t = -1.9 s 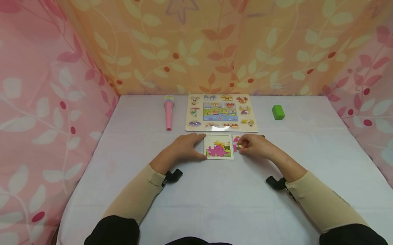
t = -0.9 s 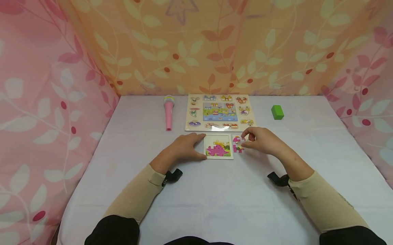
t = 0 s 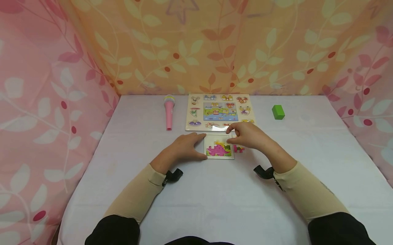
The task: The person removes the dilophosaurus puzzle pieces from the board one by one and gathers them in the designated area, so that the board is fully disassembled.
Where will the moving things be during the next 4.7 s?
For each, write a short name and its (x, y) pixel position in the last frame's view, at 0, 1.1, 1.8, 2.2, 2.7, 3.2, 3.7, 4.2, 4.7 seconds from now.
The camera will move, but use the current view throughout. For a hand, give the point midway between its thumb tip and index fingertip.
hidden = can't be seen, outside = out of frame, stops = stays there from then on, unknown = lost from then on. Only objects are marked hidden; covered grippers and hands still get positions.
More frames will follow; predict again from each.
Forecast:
pink and yellow puzzle piece: (219, 147) (218, 146) (219, 145) (218, 144) (219, 144) (221, 141) (231, 137) (247, 136) (254, 142)
right hand: (227, 140) (217, 146) (217, 145) (219, 144) (219, 145) (221, 142) (232, 137) (249, 136) (257, 143)

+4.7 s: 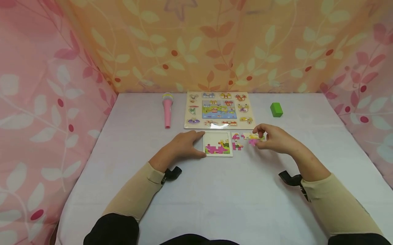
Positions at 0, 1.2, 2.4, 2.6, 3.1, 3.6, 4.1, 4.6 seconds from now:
pink and yellow puzzle piece: (253, 140) (249, 145) stops
right hand: (255, 141) (253, 147) (240, 136) (235, 138) (226, 142) stops

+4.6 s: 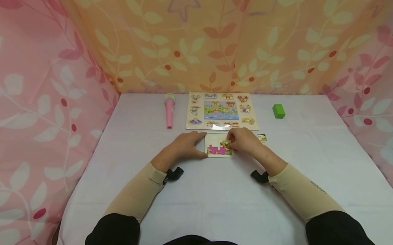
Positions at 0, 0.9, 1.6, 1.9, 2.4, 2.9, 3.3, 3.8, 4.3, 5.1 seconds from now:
yellow and green puzzle piece: (226, 144) (227, 141) (244, 135) (254, 136) (263, 140) (264, 147) stops
right hand: (228, 145) (226, 143) (247, 137) (257, 137) (266, 144) (268, 148) (267, 149) (268, 146) (265, 139) (241, 134)

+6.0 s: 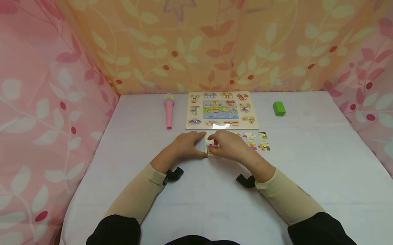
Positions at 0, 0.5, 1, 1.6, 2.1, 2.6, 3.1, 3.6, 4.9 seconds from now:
pink and lime corner puzzle piece: (211, 149) (212, 148) (212, 147) (212, 148) (215, 140) (231, 137) (244, 144) (241, 156) (240, 160)
right hand: (209, 146) (210, 150) (210, 149) (210, 150) (215, 141) (230, 138) (245, 146) (243, 158) (242, 146)

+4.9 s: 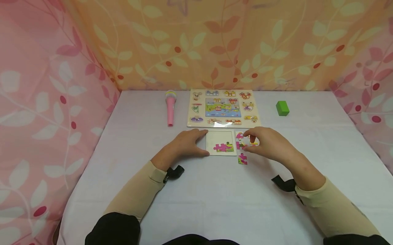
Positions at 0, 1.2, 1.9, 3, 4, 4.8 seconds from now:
mostly pink puzzle piece: (220, 148) (220, 148) (220, 147) (252, 146) (256, 159) (255, 159)
right hand: (244, 145) (222, 147) (222, 149) (250, 151) (259, 161) (256, 152)

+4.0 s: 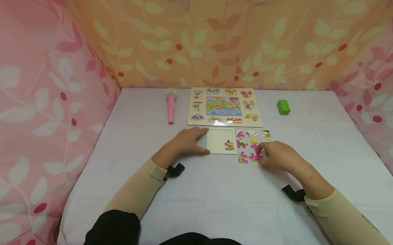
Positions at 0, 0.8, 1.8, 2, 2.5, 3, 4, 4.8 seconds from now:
green corner puzzle piece: (230, 146) (230, 146) (230, 146) (230, 146) (230, 145) (230, 145) (244, 136) (270, 147)
right hand: (260, 159) (257, 150) (229, 146) (228, 147) (229, 147) (231, 147) (245, 139) (271, 150)

